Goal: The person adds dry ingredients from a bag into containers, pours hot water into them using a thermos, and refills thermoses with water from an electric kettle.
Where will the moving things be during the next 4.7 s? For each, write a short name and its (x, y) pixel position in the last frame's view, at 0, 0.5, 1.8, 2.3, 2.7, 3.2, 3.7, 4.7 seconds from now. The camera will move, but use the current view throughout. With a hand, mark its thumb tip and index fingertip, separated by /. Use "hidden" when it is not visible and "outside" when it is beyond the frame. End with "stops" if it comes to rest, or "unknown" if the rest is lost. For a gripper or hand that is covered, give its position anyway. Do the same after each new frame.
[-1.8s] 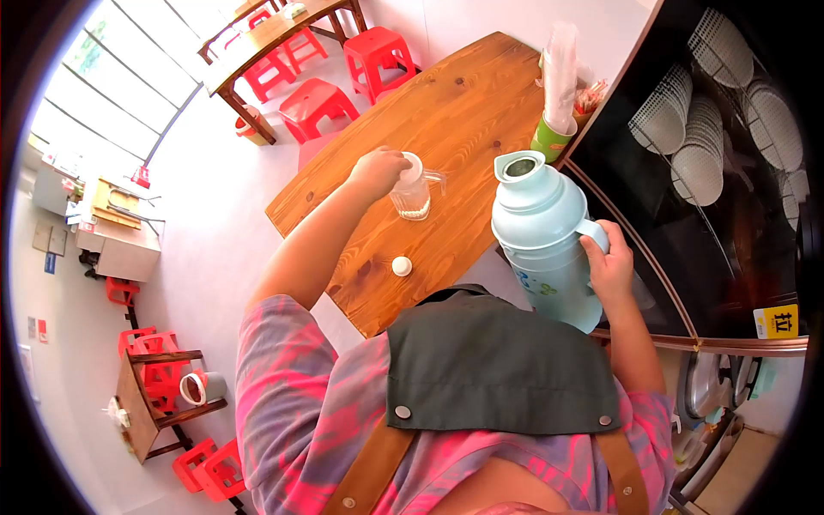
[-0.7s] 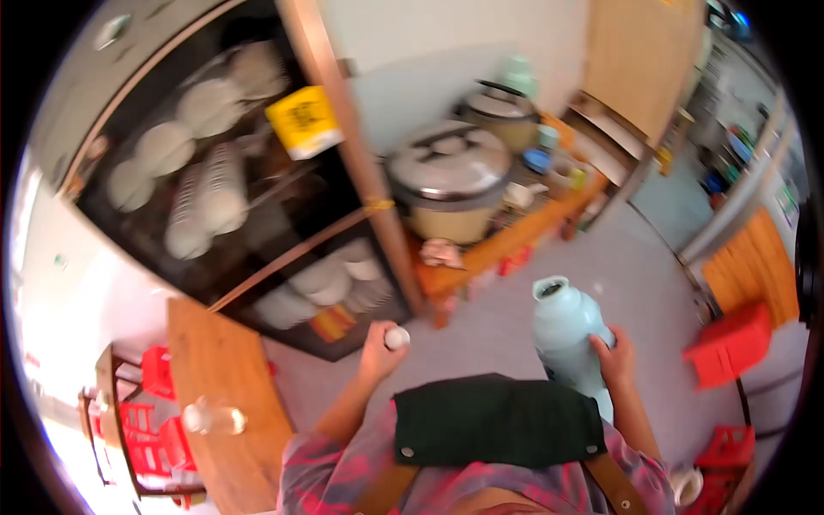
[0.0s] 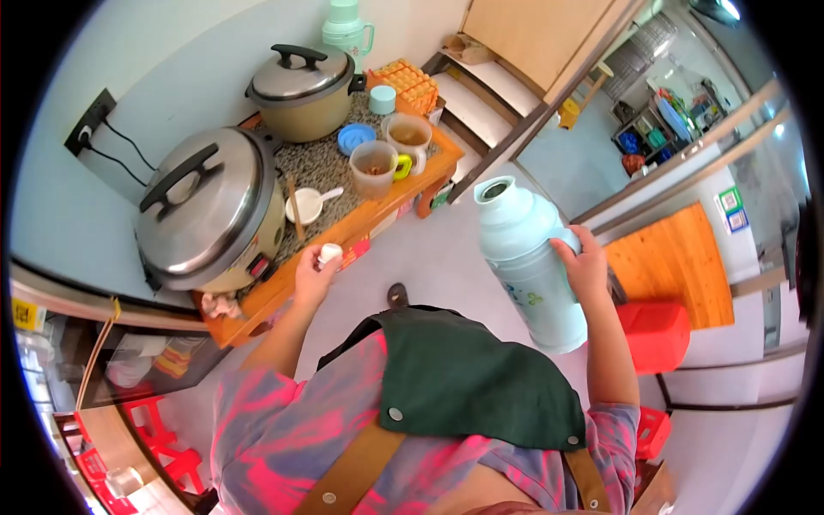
light blue thermos: (530, 263) (497, 133) (465, 79) (438, 62) (435, 68) (445, 59) (393, 45) (375, 61)
white thermos stopper: (330, 255) (359, 162) (342, 159) (360, 109) (372, 82) hidden hidden (375, 104)
light blue thermos cap: (382, 99) (382, 99) (382, 99) (382, 99) (382, 99) (389, 93) (380, 112) (373, 114)
left hand: (338, 257)/(329, 249) (362, 165)/(349, 164) (347, 156)/(332, 162) (367, 109)/(349, 111) (378, 84)/(362, 81) (392, 78)/(386, 74) (390, 104)/(380, 95) (393, 72)/(380, 67)
right hand: (552, 242)/(568, 230) (484, 107)/(490, 100) (438, 88)/(435, 81) (428, 80)/(422, 82) (436, 72)/(432, 65) (461, 43)/(465, 46) (418, 27)/(418, 32) (369, 22)/(370, 27)

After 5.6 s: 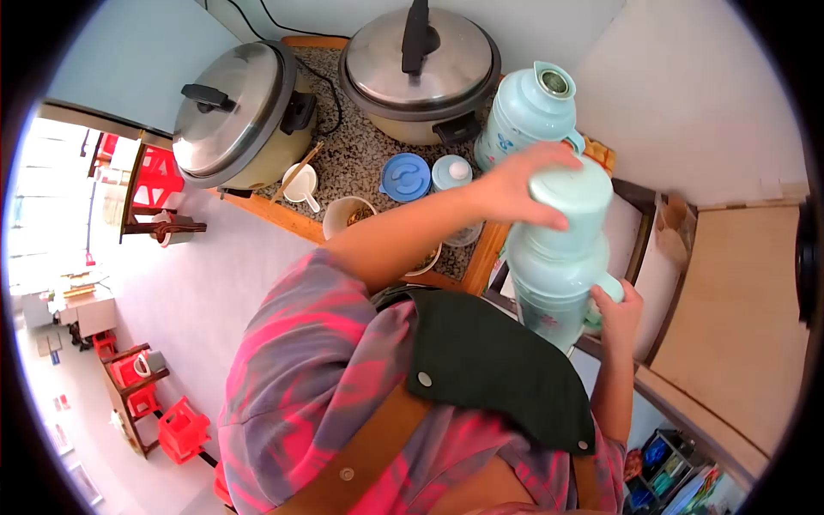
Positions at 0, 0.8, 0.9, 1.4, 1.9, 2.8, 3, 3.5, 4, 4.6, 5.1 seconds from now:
mint green thermos: (556, 273) (494, 280) (485, 272) (461, 295) (467, 306) (461, 308) (459, 308) (461, 308) (459, 306) (456, 303) (404, 304)
white ridged thermos stopper: hidden (468, 228) (468, 228) (441, 257) (410, 220) (224, 248) (220, 253) (212, 261) (208, 261) (207, 264) (198, 280)
mint green thermos cap: (570, 197) (341, 167) (348, 173) stops
left hand: (555, 226)/(572, 157) (365, 162)/(354, 152) (384, 173)/(383, 158) (422, 282)/(434, 261) (382, 217)/(390, 222) (201, 259)/(220, 252) (198, 266)/(214, 259) (193, 274)/(208, 266) (190, 276)/(204, 267) (189, 277)/(204, 270) (182, 292)/(195, 284)
right hand: (592, 286)/(602, 290) (519, 313)/(538, 312) (502, 312)/(527, 314) (488, 320)/(503, 314) (473, 312)/(498, 311) (466, 309)/(493, 309) stops

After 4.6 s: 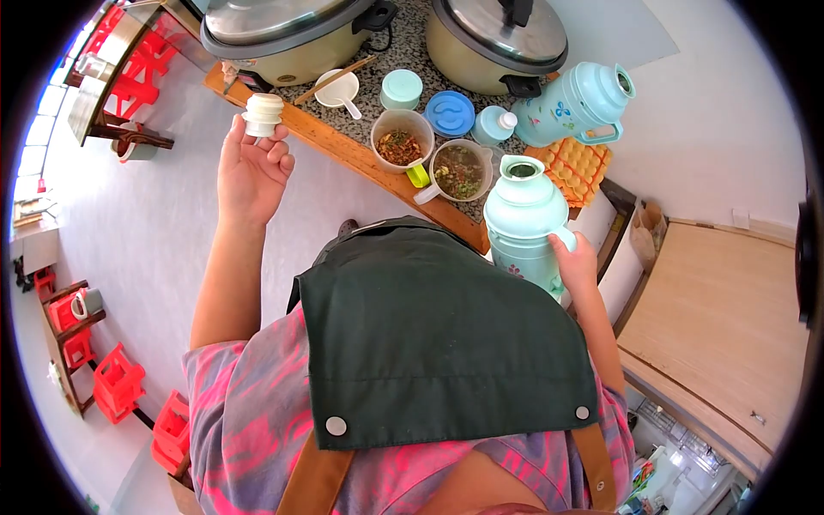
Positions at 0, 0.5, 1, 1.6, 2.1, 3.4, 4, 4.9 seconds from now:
mint green thermos: (525, 227) (515, 208) (508, 203) stops
white ridged thermos stopper: (263, 115) (229, 140) (207, 157) (205, 157) (202, 165) (199, 175) (197, 180) (207, 175)
left hand: (238, 121)/(267, 115) (207, 148)/(232, 139) (188, 168)/(211, 156) (187, 167)/(207, 156) (184, 174)/(204, 163) (181, 185)/(202, 172) (182, 189)/(200, 176) (194, 183)/(205, 173)
right hand: (549, 237)/(561, 243) (522, 191)/(539, 188) (501, 177)/(518, 173) (496, 179)/(512, 177) (495, 177)/(512, 177) (493, 173)/(515, 172) unknown

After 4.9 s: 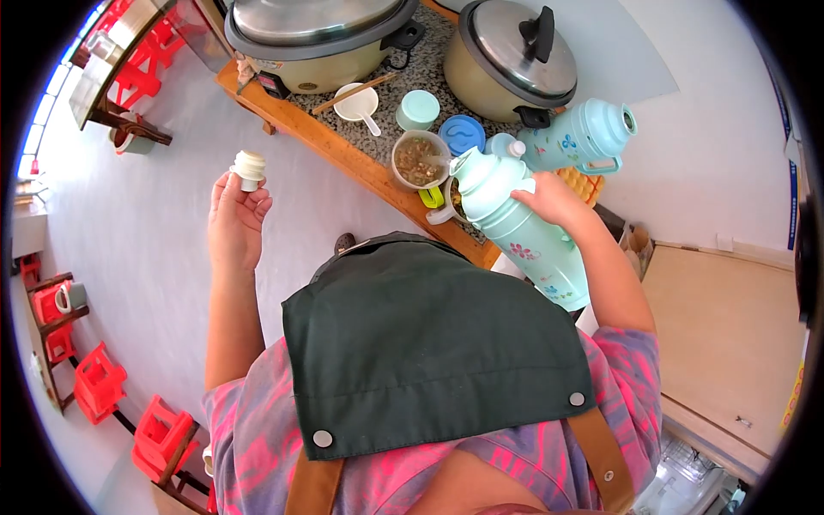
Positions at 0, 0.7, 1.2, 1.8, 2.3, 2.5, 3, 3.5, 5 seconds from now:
light blue thermos: (578, 136) (578, 136) (585, 132) (596, 104) (604, 94) stops
mint green thermos: (515, 224) (565, 233) (614, 265) (624, 227) (604, 159) (587, 141) (576, 140) stops
white ridged thermos stopper: (249, 170) (477, 138) (544, 153) (557, 125) (529, 143) (502, 140) stops
clear plastic jug lid: hidden (496, 192) (496, 192) (496, 192) (496, 192) (496, 192) (496, 192) (492, 190) (428, 157)
left hand: (232, 177)/(242, 168) (487, 147)/(487, 139) (550, 148)/(553, 152) (565, 119)/(564, 121) (545, 151)/(534, 136) (513, 145)/(506, 129) (508, 149)/(509, 131) (489, 140)/(481, 124) (433, 152)/(421, 138)
right hand: (514, 195)/(527, 193) (604, 252)/(598, 261) (636, 292)/(629, 299) (649, 256)/(641, 258) (636, 189)/(631, 190) (622, 166)/(617, 169) (616, 178)/(612, 176) (510, 197)/(513, 194) (503, 141)/(502, 132)

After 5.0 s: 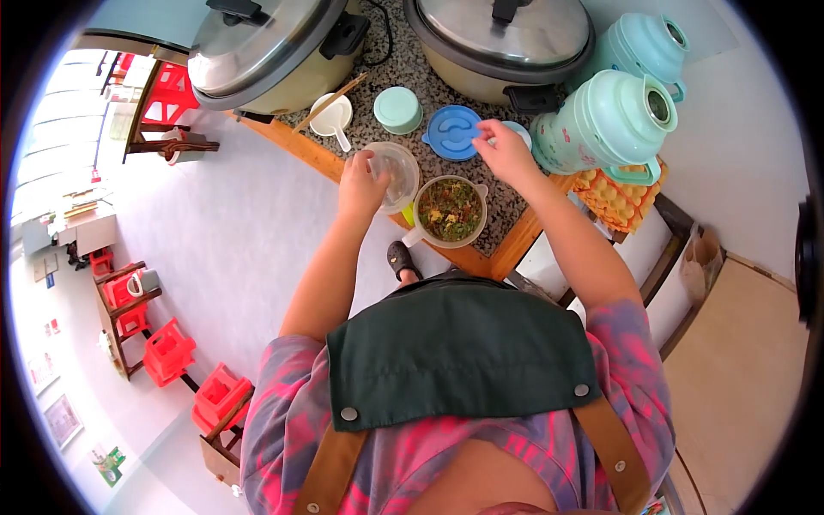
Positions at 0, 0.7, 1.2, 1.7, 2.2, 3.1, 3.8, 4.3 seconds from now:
plastic jug with green handle: (389, 183) (389, 183) (389, 183) (389, 183) (389, 183) (332, 221) (88, 225) (63, 220)
plastic jug with white handle: (451, 211) (451, 211) (451, 211) (451, 211) (451, 211) (435, 244) (210, 185) (131, 141)
clear plastic jug lid: (389, 174) (388, 173) (384, 171) (384, 171) (384, 171) (336, 212) (81, 216) (55, 219)
blue plastic jug lid: (453, 133) (453, 126) (447, 202) (457, 213) (457, 212) (449, 240) (206, 176) (123, 132)
left hand: (384, 172)/(369, 157) (386, 168)/(369, 158) (441, 224)/(430, 190) (452, 226)/(464, 207) (430, 214)/(419, 196) (312, 239)/(318, 235) (86, 241)/(90, 243) (62, 232)/(65, 231)
right hand: (474, 143)/(477, 129) (454, 151)/(453, 149) (459, 244)/(452, 240) (500, 255)/(498, 242) (466, 286)/(463, 273) (416, 266)/(421, 271) (215, 214)/(225, 213) (132, 152)/(140, 149)

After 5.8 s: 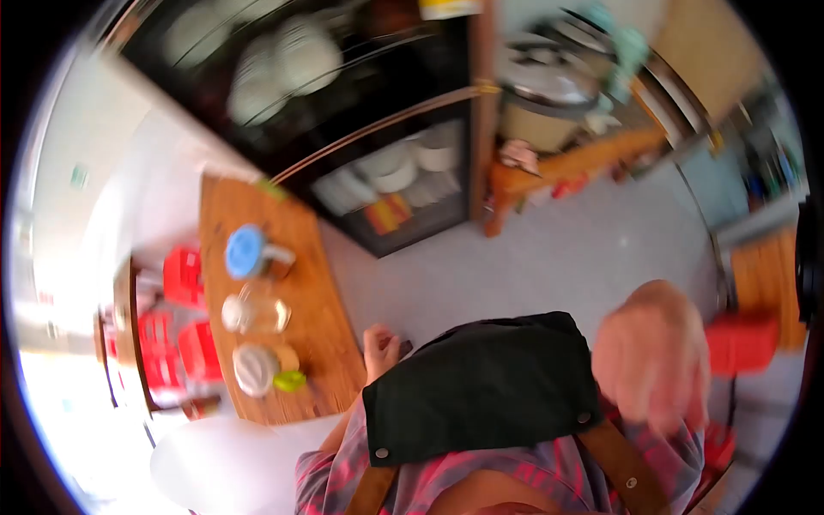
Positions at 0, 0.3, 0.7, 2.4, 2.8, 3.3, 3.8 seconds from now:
left hand: (397, 339)/(385, 331) (566, 268)/(564, 259) (576, 261)/(570, 260) (745, 147)/(744, 146) (758, 144)/(758, 144) (754, 132)/(754, 131) (766, 126)/(763, 125)

